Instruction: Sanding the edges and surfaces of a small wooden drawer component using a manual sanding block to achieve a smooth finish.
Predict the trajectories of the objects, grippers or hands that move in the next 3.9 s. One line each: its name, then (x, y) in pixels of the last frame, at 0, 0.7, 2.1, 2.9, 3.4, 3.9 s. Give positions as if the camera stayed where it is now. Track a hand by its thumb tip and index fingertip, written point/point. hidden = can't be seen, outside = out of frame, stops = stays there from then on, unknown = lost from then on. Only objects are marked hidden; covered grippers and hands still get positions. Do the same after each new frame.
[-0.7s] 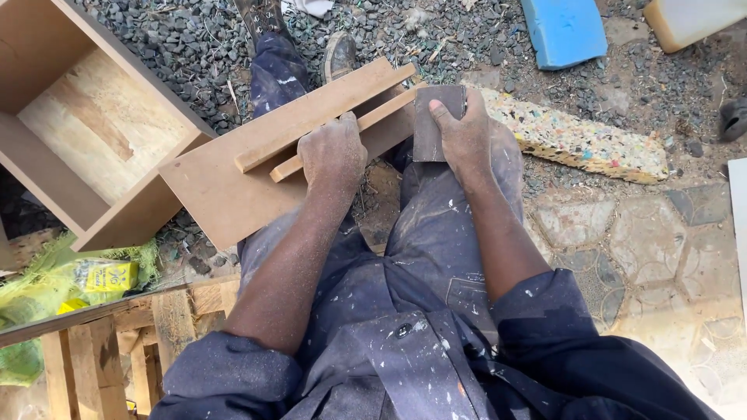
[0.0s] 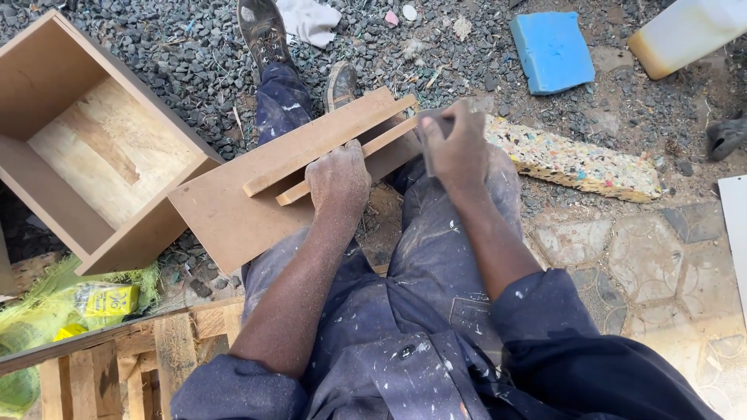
dark sanding block: (434, 140) (400, 148) (419, 134) (431, 150) (441, 144) (437, 182)
left hand: (353, 161)/(351, 160) (355, 160)/(353, 158) (360, 162)/(356, 144) (361, 162)/(352, 161) (346, 155)/(339, 155) (348, 158)/(347, 164)
right hand: (427, 120)/(439, 117) (382, 130)/(419, 131) (418, 111)/(437, 119) (426, 118)/(433, 108) (460, 110)/(438, 106) (424, 132)/(418, 147)

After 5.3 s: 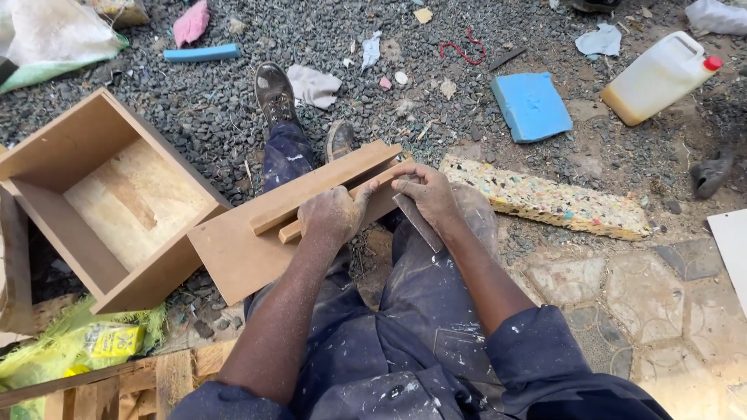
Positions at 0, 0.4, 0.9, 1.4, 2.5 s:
dark sanding block: (418, 222) (422, 213) (413, 204) (391, 212) (424, 187)
left hand: (374, 182)/(342, 207) (366, 199)/(341, 209) (366, 200)/(344, 214) (373, 200)/(352, 217) (362, 209)/(351, 211)
right hand: (395, 185)/(396, 173) (409, 174)/(407, 172) (404, 177)/(421, 174) (382, 188)/(394, 188) (426, 157)/(448, 157)

